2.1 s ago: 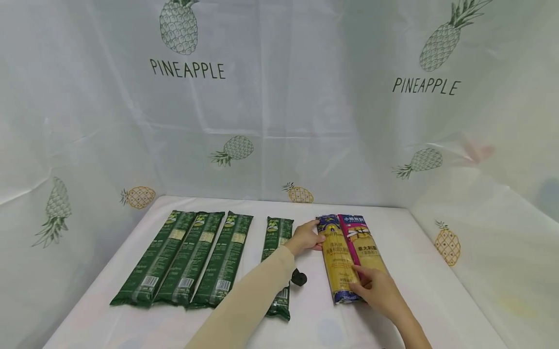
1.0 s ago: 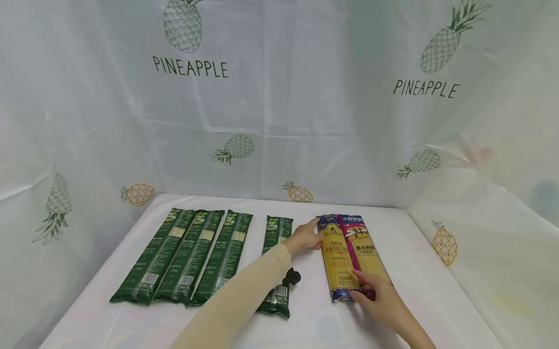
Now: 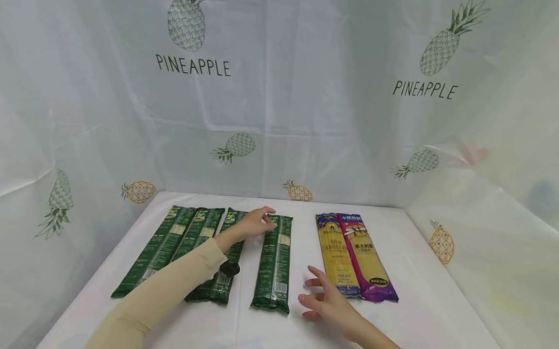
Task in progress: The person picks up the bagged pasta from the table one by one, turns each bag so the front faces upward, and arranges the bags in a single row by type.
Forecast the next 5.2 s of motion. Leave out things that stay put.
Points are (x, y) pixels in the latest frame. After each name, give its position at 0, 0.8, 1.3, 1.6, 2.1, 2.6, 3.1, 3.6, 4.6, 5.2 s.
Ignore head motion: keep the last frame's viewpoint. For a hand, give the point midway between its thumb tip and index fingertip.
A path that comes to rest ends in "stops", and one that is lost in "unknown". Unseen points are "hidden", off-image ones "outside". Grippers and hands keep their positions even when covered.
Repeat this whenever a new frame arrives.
green Olivoila pasta bag: (274, 262) (277, 258) (277, 257) (278, 257) (282, 258) (295, 244) (300, 245) stops
left hand: (276, 221) (275, 225) (276, 227) (277, 228) (281, 225) (288, 208) (292, 209) stops
right hand: (305, 286) (281, 279) (282, 280) (284, 280) (287, 280) (306, 261) (308, 261) (307, 262) (313, 256) (311, 258)

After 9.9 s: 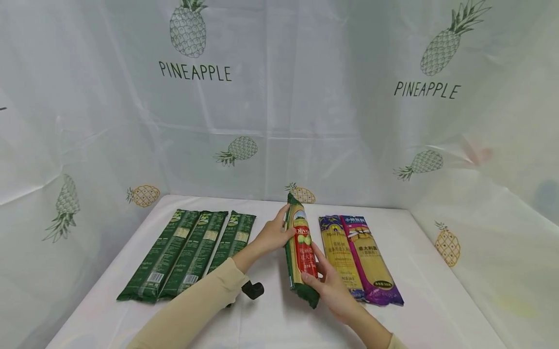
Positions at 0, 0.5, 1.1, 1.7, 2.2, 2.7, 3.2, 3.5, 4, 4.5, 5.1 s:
green Olivoila pasta bag: (301, 250) (302, 249) (300, 250) (302, 252) (307, 260) (313, 259) stops
left hand: (294, 217) (297, 216) (291, 216) (290, 220) (297, 230) (304, 230) (303, 233) (303, 234) (304, 233) (303, 233) (299, 237)
right hand: (308, 259) (307, 261) (316, 259) (314, 264) (318, 270) (324, 267) (322, 268) (321, 269) (323, 270) stops

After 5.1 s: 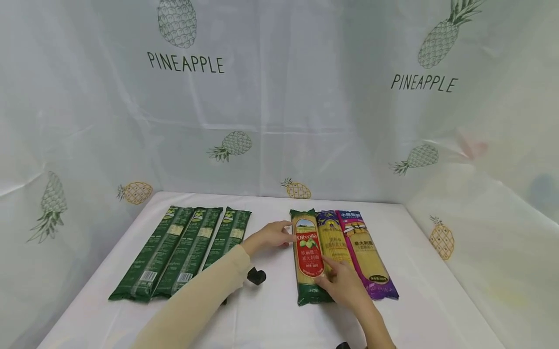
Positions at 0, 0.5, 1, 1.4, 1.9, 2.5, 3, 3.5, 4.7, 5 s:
green Olivoila pasta bag: (225, 246) (225, 246) (222, 256) (223, 256) (232, 253) (253, 249) (263, 241) (268, 241) (270, 242) (271, 244)
left hand: (295, 233) (242, 213) (226, 219) (228, 220) (234, 222) (249, 212) (255, 201) (258, 205) (269, 213) (269, 212)
right hand: (321, 271) (272, 276) (233, 267) (218, 270) (232, 270) (256, 265) (276, 252) stops

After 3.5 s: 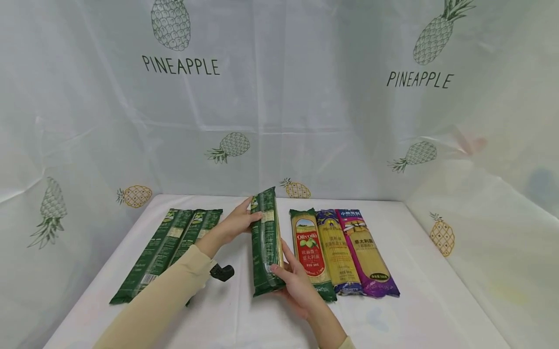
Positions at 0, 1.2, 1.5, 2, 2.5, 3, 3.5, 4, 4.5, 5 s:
left hand: (257, 205) (269, 213) (269, 212) (264, 206) (263, 210) (266, 206) (273, 212) (268, 214) stops

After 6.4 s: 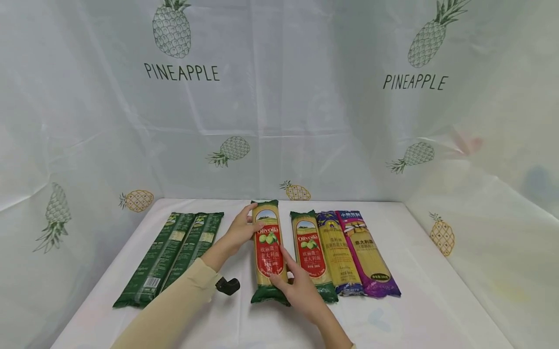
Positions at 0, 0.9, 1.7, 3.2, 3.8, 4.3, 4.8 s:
green Olivoila pasta bag: (268, 251) (278, 255) stops
left hand: (260, 214) (273, 221) (274, 222) (271, 222) (270, 222) (270, 223) (264, 223)
right hand: (275, 262) (284, 269) (285, 269) (287, 277) (287, 277) (290, 278) (286, 276)

